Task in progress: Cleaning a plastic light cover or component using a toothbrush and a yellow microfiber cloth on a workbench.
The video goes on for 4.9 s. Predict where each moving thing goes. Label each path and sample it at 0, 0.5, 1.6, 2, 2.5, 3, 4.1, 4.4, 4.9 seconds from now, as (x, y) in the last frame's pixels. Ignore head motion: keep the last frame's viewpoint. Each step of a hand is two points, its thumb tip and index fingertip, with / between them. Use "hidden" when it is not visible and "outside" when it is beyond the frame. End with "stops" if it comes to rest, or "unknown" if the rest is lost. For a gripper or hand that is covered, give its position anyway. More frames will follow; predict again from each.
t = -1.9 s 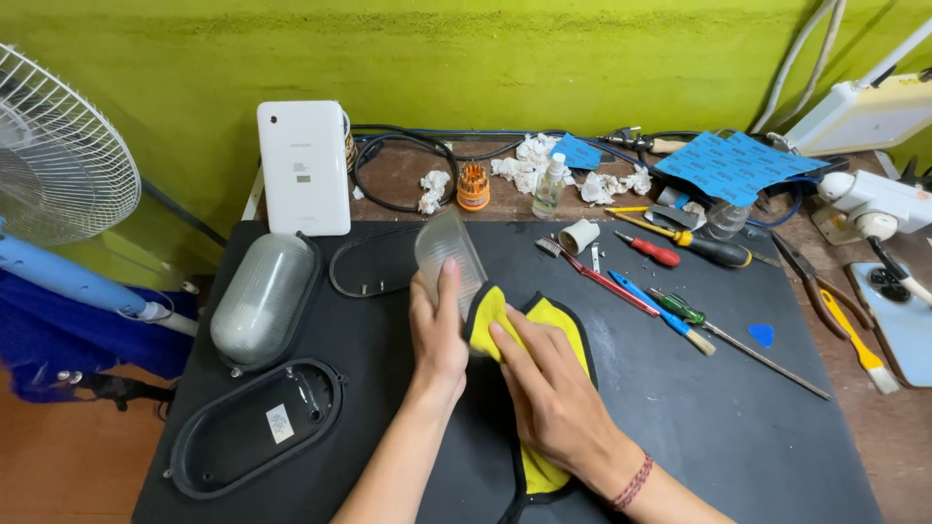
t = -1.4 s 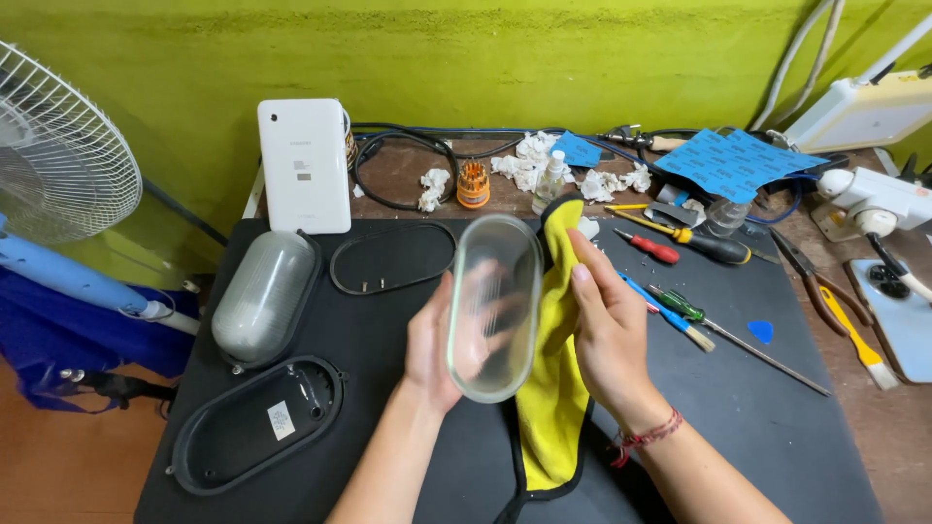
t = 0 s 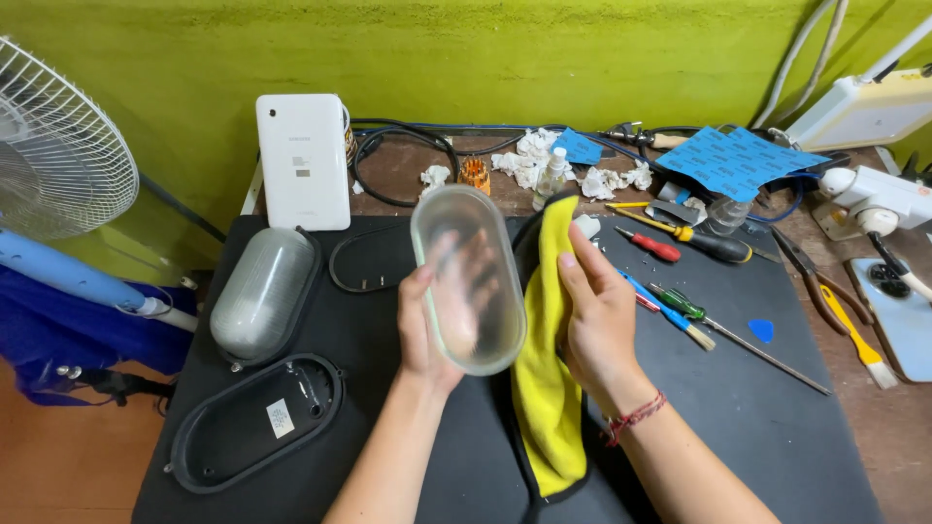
clear ribbed oval light cover: (467, 279) (494, 324) (467, 289) (448, 315) (412, 329) (338, 363) (429, 307) (429, 294) (304, 366)
yellow microfiber cloth: (548, 354) (544, 347) (567, 407) (606, 403) (590, 354) stops
black oval light base: (258, 422) (258, 422) (258, 422) (258, 422) (258, 422) (258, 422) (318, 371) (296, 381) (296, 381)
left hand: (429, 261)/(455, 229) (498, 276)/(490, 245) (439, 248)/(441, 270) (428, 264)/(419, 284) (350, 287)/(387, 273) outside/(85, 452) (180, 427)/(226, 380) (165, 431)/(210, 390) (171, 427)/(223, 388)
right hand: (564, 255)/(569, 224) (543, 259)/(526, 215) (568, 314)/(547, 329) (581, 309)/(577, 282) (444, 351)/(425, 293) (363, 369)/(325, 379) (436, 316)/(413, 313) (405, 342)/(425, 288) (340, 401)/(299, 318)

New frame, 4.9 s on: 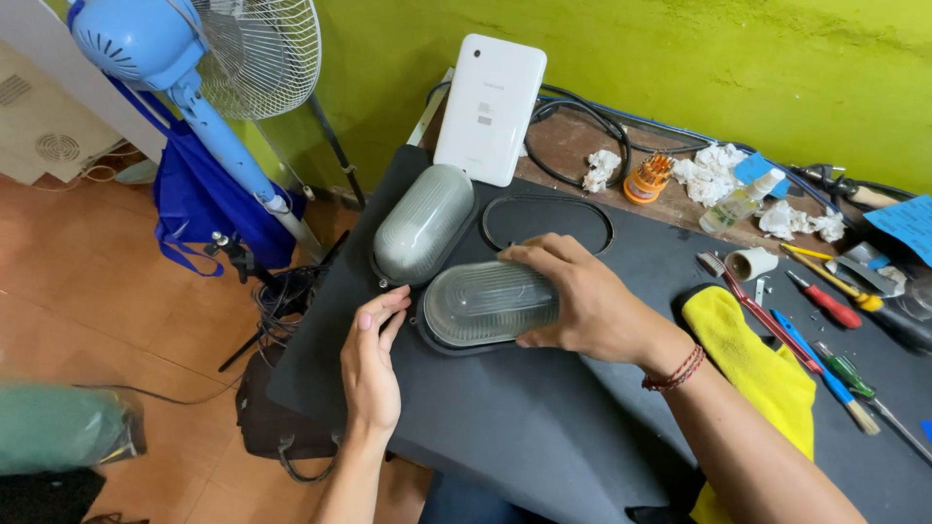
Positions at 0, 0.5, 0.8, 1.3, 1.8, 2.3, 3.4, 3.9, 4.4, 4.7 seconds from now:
clear ribbed oval light cover: (492, 303) (482, 310) (490, 308) (495, 306) (446, 324) (414, 329) (421, 332) stops
yellow microfiber cloth: (757, 381) (757, 381) (757, 381) (757, 381) (757, 381) (757, 381) (768, 449) (741, 431) (753, 437) (737, 375)
black oval light base: (488, 316) (488, 316) (488, 316) (497, 312) (448, 331) (417, 336) (425, 339) stops
left hand: (363, 316)/(402, 297) (378, 313)/(415, 299) (386, 313)/(419, 297) (379, 312)/(412, 303) (322, 328)/(360, 320) (292, 321)/(326, 315) (675, 359)/(672, 353) (652, 333)/(648, 319) (713, 404)/(694, 359) (732, 414)/(717, 351)
right hand: (519, 348)/(503, 256) (513, 354)/(488, 260) (518, 354)/(511, 231) (551, 348)/(556, 263) (503, 368)/(510, 282) (473, 376)/(485, 290) (786, 365)/(771, 340) (700, 349)/(702, 314) (748, 329)/(735, 306) (830, 306)/(839, 286)

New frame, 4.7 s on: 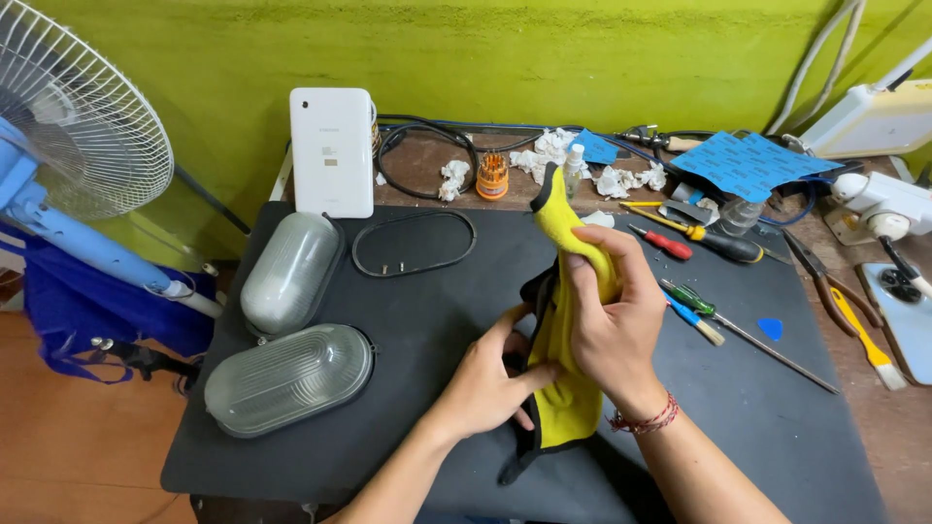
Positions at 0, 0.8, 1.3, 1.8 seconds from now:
yellow microfiber cloth: (562, 332) (220, 296) (242, 289) (385, 135)
left hand: (554, 368)/(542, 317) (240, 303)/(195, 260) (237, 288)/(226, 273) (352, 224)/(339, 175)
right hand: (576, 257)/(576, 238) (281, 314)/(272, 275) (295, 292)/(312, 270) (382, 174)/(427, 109)

